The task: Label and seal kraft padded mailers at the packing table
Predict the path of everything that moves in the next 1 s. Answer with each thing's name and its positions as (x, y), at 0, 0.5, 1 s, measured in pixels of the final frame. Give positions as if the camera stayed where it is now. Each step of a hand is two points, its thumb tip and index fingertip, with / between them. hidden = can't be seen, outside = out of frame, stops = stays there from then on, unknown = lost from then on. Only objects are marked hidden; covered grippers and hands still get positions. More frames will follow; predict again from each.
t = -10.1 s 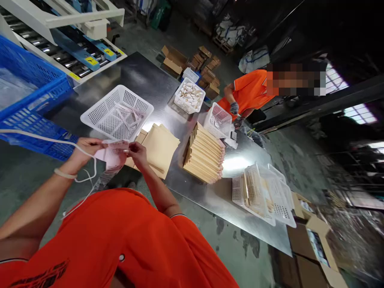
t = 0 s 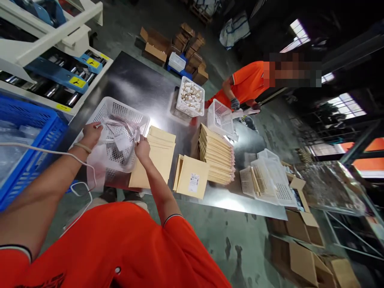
strip of shipping labels: (99, 156) (107, 155) (128, 190)
single white shipping label: (123, 141) (114, 136) (114, 136)
right hand: (135, 143)/(133, 139) (99, 173)/(103, 161) (122, 178)/(127, 176)

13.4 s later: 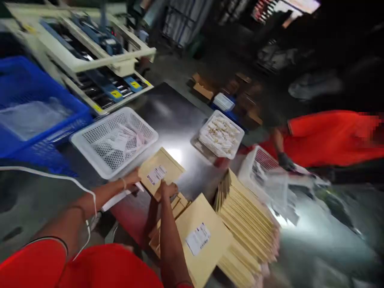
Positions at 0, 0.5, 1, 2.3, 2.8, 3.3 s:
strip of shipping labels: hidden (95, 209) outside hidden outside outside
kraft padded mailer: (161, 172) (103, 179) outside outside outside outside

